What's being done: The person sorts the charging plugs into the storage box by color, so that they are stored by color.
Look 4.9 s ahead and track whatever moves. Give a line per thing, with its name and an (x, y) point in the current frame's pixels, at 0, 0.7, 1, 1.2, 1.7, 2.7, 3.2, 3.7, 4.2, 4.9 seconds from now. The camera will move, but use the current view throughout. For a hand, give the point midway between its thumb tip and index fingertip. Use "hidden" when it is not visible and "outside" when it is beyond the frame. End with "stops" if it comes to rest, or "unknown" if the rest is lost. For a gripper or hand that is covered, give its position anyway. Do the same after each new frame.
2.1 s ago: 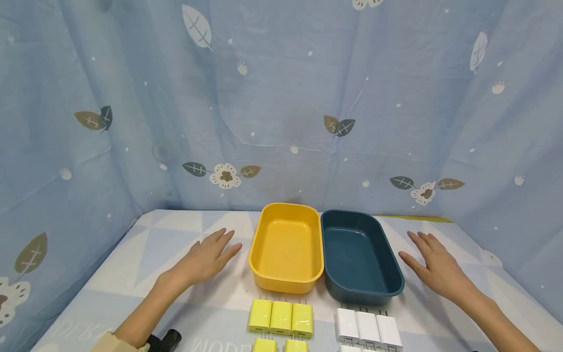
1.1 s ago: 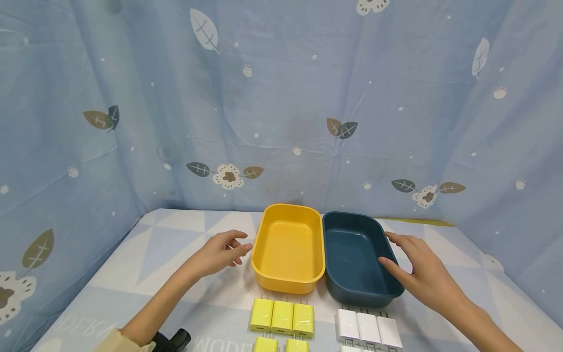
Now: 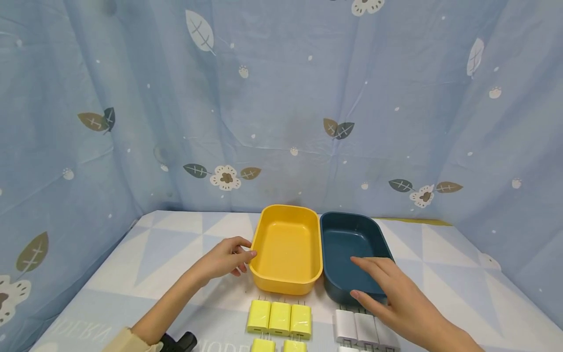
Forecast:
yellow charging plug: (301, 321) (301, 321) (301, 321) (301, 321) (301, 321) (301, 321) (302, 320) (304, 319) (307, 316) (307, 301)
right hand: (348, 278) (331, 297) (318, 309) (314, 315) (307, 325) (300, 326) (301, 327) (303, 325) (305, 320) (307, 303)

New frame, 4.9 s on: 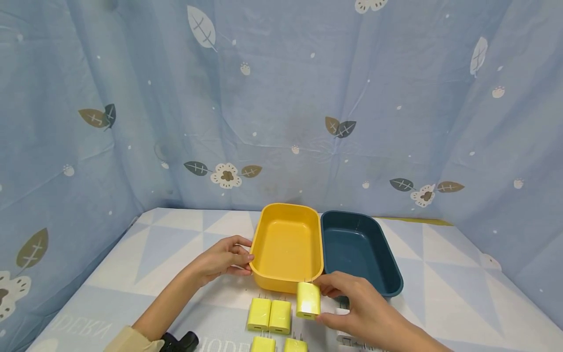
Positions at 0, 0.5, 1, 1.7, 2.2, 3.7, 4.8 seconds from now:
yellow charging plug: (308, 300) (303, 275) (287, 257) (271, 253) (267, 258) (266, 265) (266, 265)
right hand: (308, 302) (304, 278) (289, 262) (273, 256) (268, 261) (277, 268) (278, 316)

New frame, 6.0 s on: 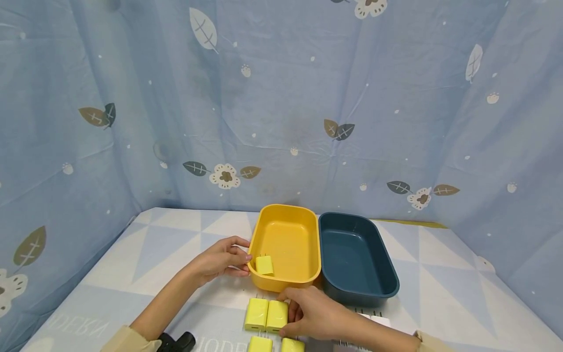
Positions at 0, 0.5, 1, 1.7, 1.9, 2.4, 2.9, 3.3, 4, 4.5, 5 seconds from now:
yellow charging plug: (277, 316) (278, 316) (280, 315) (281, 303) (285, 289) (291, 260) (286, 252) (284, 256) (282, 266) stops
right hand: (274, 320) (274, 319) (276, 318) (279, 305) (283, 293) (290, 261) (285, 254) (283, 258) (281, 265) (284, 257) (292, 262)

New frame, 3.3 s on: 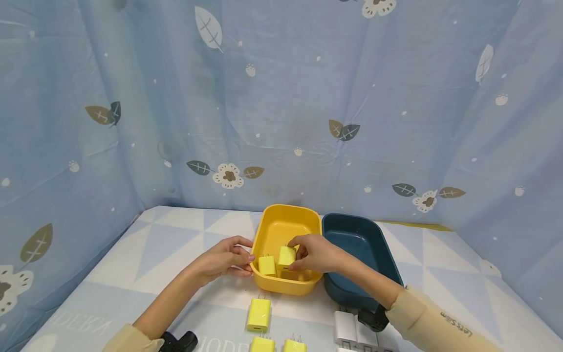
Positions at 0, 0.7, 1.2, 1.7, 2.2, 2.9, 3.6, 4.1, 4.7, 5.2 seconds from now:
yellow charging plug: (287, 257) (285, 267) stops
right hand: (286, 259) (284, 266) (287, 258) (295, 263) (295, 276) (294, 319) (305, 345) outside outside outside

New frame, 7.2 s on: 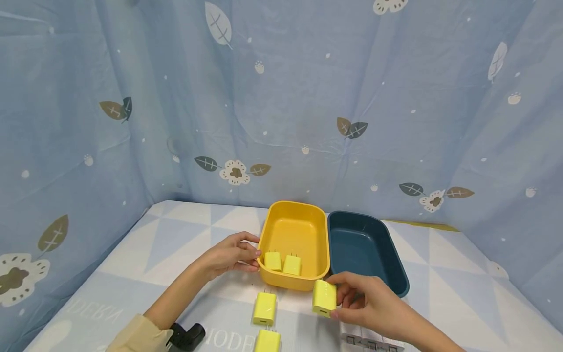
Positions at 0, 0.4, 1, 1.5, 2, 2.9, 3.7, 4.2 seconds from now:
yellow charging plug: (325, 297) (325, 274) (318, 257) (318, 256) (311, 258) (309, 266) stops
right hand: (325, 301) (325, 277) (319, 259) (318, 257) (312, 258) (309, 260) (293, 286) (272, 341)

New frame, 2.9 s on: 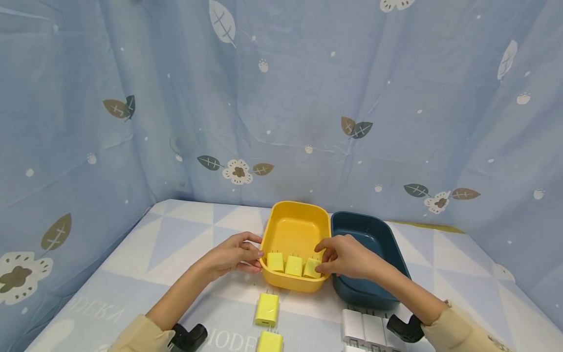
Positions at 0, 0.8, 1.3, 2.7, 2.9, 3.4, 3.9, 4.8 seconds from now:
yellow charging plug: (270, 343) (270, 343) (270, 343) (276, 344) (286, 341) (302, 329) (308, 269) (289, 232)
right hand: (313, 261) (297, 288) (274, 344) (274, 351) (284, 349) (301, 328) (309, 270) (290, 233)

